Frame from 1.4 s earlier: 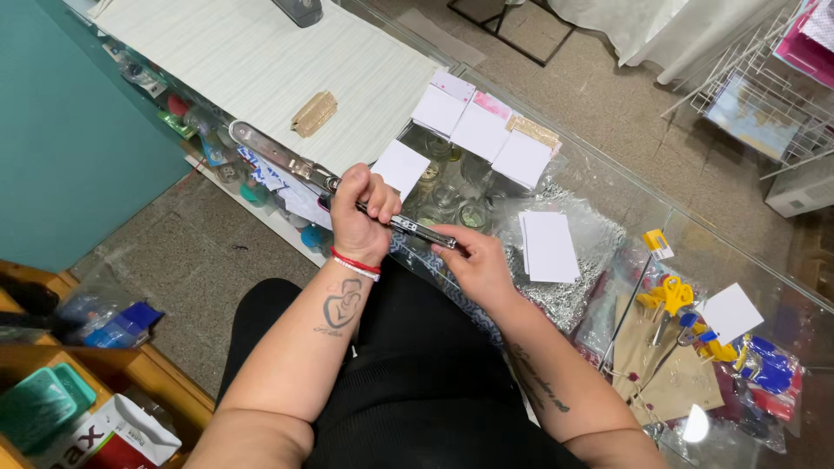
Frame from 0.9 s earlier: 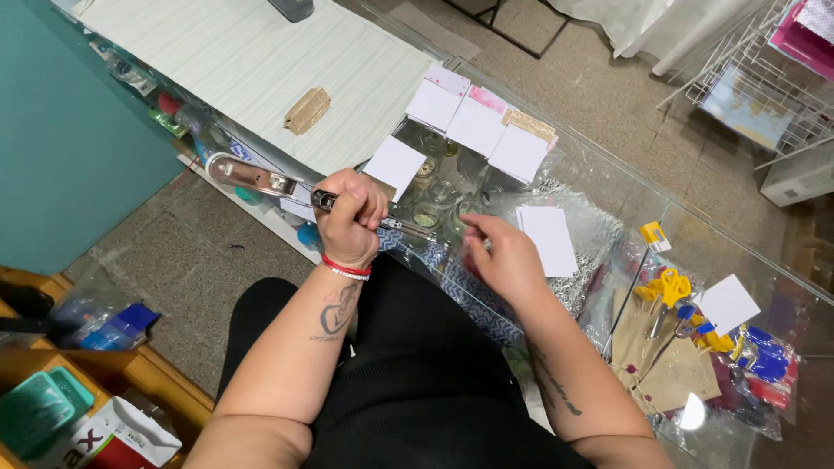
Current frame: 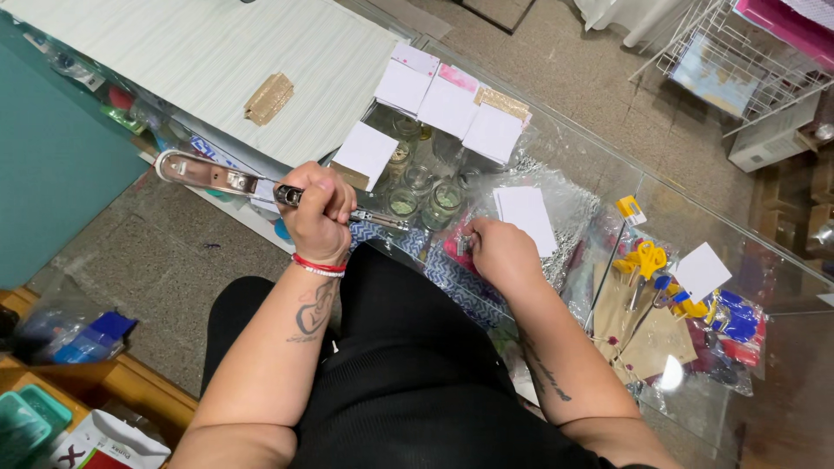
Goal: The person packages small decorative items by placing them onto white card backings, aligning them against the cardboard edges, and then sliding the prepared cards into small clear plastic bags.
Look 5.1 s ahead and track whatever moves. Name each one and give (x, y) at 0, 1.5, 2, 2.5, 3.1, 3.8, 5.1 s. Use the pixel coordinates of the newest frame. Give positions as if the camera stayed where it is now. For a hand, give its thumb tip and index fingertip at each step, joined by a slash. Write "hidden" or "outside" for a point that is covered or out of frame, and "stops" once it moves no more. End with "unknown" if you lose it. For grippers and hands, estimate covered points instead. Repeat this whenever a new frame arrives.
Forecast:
metal plier stapler: (284, 194) (305, 205) (311, 207) (306, 207) (290, 201) (353, 205) (402, 186)
left hand: (332, 179)/(328, 206) (356, 187)/(349, 219) (361, 189)/(356, 223) (356, 187)/(352, 221) (336, 182)/(336, 212) (378, 189)/(367, 214) (409, 234)/(399, 194)
right hand: (478, 237)/(472, 239) (417, 239)/(415, 235) (411, 235)/(409, 233) (407, 233)/(404, 231) (412, 235)/(411, 222) (417, 233)/(417, 222) (415, 209)/(473, 134)

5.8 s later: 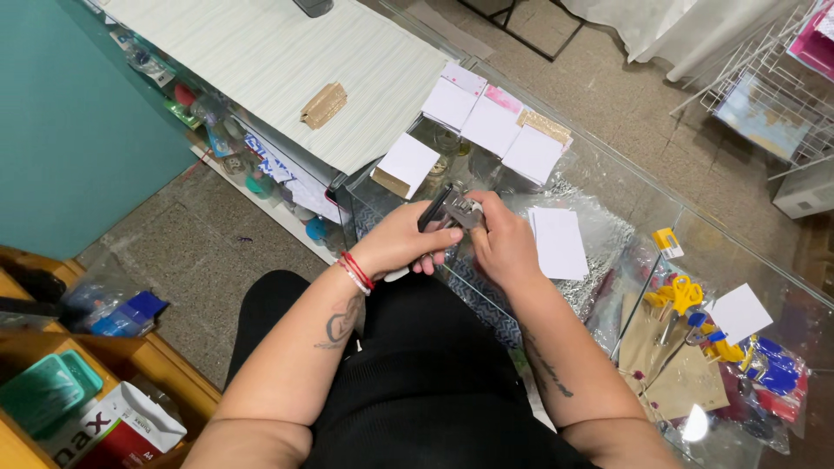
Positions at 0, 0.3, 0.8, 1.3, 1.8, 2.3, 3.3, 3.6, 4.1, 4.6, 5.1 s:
metal plier stapler: (450, 212) (447, 201) (451, 206) (438, 218) (461, 219) (461, 212) (480, 213) stops
white card stack with gold header: (405, 165) (405, 165) (405, 165) (405, 165) (405, 165) (405, 168) (386, 192) (387, 204) (411, 172) (415, 174) (418, 172)
left hand: (460, 235)/(451, 232) (472, 211)/(453, 214) (465, 223)/(442, 213) (446, 202)/(430, 187) (382, 184)/(380, 172) (385, 196)/(389, 194) (378, 208)/(380, 224) (385, 218)/(382, 221) (399, 193)/(399, 194) (402, 197)/(400, 198) (395, 195)/(398, 187)
right hand: (473, 217)/(468, 203) (463, 212)/(449, 196) (434, 262)/(425, 231) (426, 246)/(429, 207) (457, 240)/(487, 220) (456, 232)/(487, 210) (380, 213)/(391, 173) (388, 222)/(389, 183) (421, 203)/(434, 165) (427, 201)/(422, 181) (431, 200)/(423, 182)

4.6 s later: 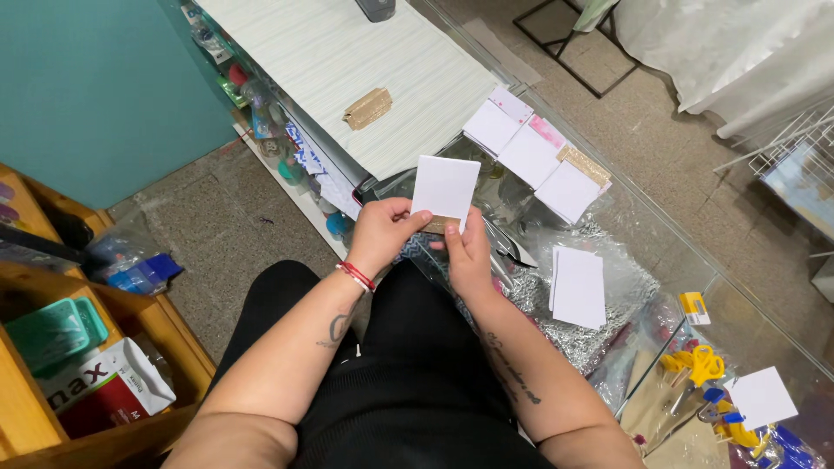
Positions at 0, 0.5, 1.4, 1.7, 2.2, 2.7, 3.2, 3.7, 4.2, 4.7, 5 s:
metal plier stapler: (502, 244) (502, 244) (502, 244) (502, 244) (502, 244) (502, 244) (502, 244) (483, 228) (486, 233) (499, 219) (516, 217)
white card stack with gold header: (444, 193) (449, 192) (447, 198) (447, 198) (447, 198) (443, 198) (443, 193) (416, 168) (422, 160) stops
left hand: (427, 214)/(426, 214) (421, 211)/(425, 203) (425, 215)/(427, 201) (426, 216)/(423, 197) (422, 212)/(420, 200) (419, 211)/(416, 198) (426, 221)/(426, 216) (412, 197)/(409, 195) (418, 191)/(415, 190) stops
right hand: (452, 222)/(450, 201) (456, 223)/(451, 202) (464, 216)/(450, 210) (464, 216)/(448, 215) (463, 216)/(449, 216) (460, 216)/(445, 219) (446, 215)/(441, 227) (470, 236)/(506, 207) (471, 250)/(511, 227) (483, 236)/(512, 226) (523, 215)/(509, 215)

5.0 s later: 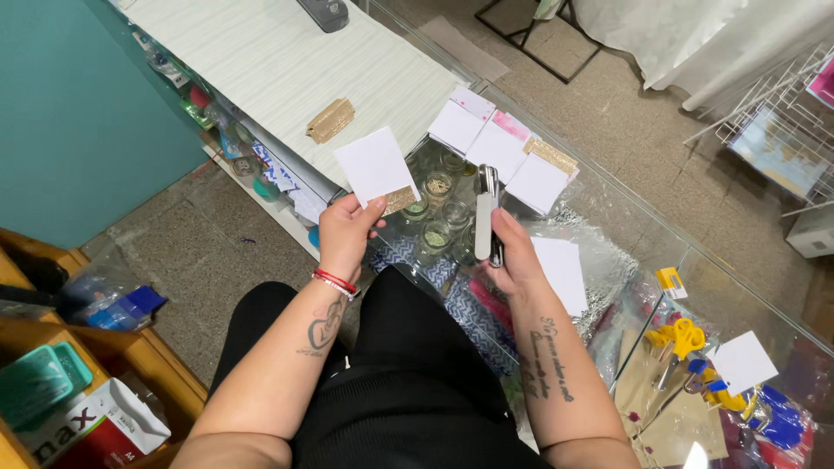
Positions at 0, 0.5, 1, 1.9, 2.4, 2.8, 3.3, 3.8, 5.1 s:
metal plier stapler: (489, 215) (504, 222) (460, 232) (466, 239) (462, 243) (457, 243) (447, 233) (445, 237) (470, 198)
white card stack with gold header: (378, 171) (383, 174) (405, 169) (438, 189) (430, 194) (425, 193) (394, 186) (412, 192) (499, 145)
left hand: (382, 201)/(380, 198) (388, 203)/(386, 201) (411, 199)/(409, 196) (444, 221)/(440, 216) (446, 226)/(437, 223) (436, 224)/(430, 223) (399, 214)/(393, 203) (399, 220)/(394, 210) (415, 236)/(416, 196)
right hand: (494, 213)/(481, 213) (501, 217)/(488, 207) (443, 242)/(452, 230) (446, 240)/(467, 252) (443, 247)/(464, 254) (438, 248)/(458, 247) (436, 254)/(459, 222) (437, 254)/(463, 220) (501, 163)/(541, 144)

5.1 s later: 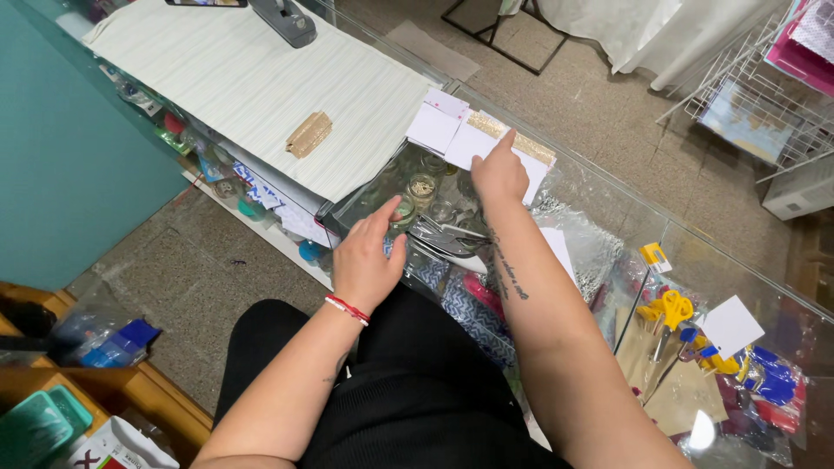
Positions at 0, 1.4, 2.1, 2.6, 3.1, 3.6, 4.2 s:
small stack of white cards: (558, 251) (548, 263) (431, 218) (413, 212) (424, 212) stops
left hand: (401, 238)/(398, 198) (434, 245)/(445, 227) (423, 229)/(429, 216) (411, 225)/(409, 211) (413, 223)/(412, 211) (408, 219)/(403, 207) (409, 220)/(405, 206)
right hand: (479, 158)/(515, 136) (545, 267)/(554, 244) (448, 228)/(447, 195) (418, 243)/(449, 188) (476, 231)/(465, 189) (543, 264)/(538, 232) (541, 263)/(541, 231)

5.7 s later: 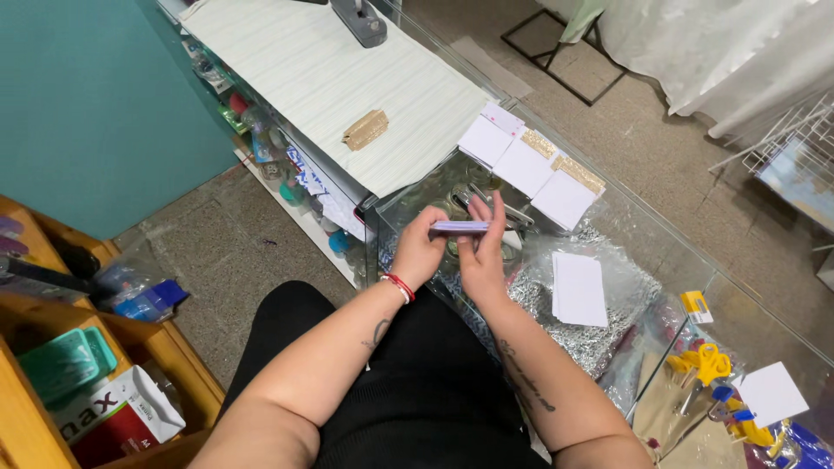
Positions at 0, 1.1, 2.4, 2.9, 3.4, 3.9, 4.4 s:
small stack of white cards: (459, 228) (456, 219) (452, 221) (451, 222) (448, 233) (448, 236) (447, 245)
folded gold glitter strip: (365, 129) (365, 129) (396, 140) (394, 130) (451, 198) (449, 201) (445, 211)
left hand: (445, 233)/(449, 225) (385, 181)/(402, 165) (391, 162)/(379, 146) (386, 151)/(379, 122) (430, 208)/(443, 191) (437, 217)/(441, 196) (439, 220)/(441, 205)
right hand: (463, 242)/(500, 195) (472, 228)/(465, 217) (471, 229)/(461, 218) (471, 228)/(461, 220) (469, 230)/(459, 220) (467, 230)/(458, 220) (465, 234)/(453, 222)

